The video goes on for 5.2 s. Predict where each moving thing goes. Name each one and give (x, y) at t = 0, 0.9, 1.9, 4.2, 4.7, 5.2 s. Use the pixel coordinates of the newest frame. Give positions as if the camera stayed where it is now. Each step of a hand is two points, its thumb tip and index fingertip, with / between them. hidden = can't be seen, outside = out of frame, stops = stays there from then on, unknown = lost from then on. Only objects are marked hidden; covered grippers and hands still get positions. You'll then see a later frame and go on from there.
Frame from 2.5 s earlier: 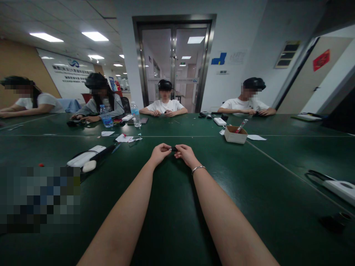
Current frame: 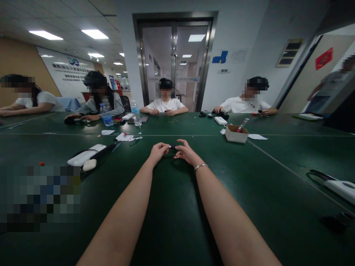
black smartwatch: (172, 148) (174, 149) (172, 151) hidden (22, 237) (22, 237)
black smartwatch: (338, 222) (338, 222) (338, 222) (183, 149) stops
right hand: (175, 146)/(177, 142) (176, 148)/(175, 146) (167, 157)/(170, 153) (179, 152)/(180, 150) stops

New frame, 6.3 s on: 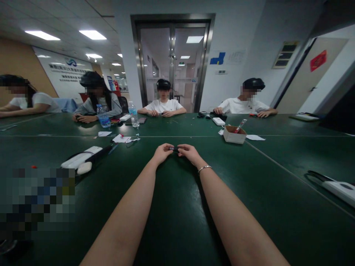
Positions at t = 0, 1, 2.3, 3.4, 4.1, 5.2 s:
left hand: (173, 152)/(174, 147) (173, 146)/(172, 151) (171, 147)/(170, 153) stops

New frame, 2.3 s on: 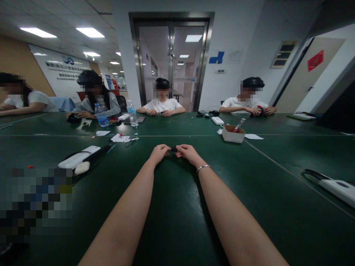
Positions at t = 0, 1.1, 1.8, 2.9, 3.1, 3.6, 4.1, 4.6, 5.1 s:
left hand: (170, 147)/(169, 152) (169, 145)/(168, 153) (169, 145)/(168, 153) (169, 145)/(169, 153) (170, 146)/(169, 153) (172, 150)/(171, 149) (169, 145)/(170, 151) (170, 147)/(170, 143) (169, 147)/(171, 147)

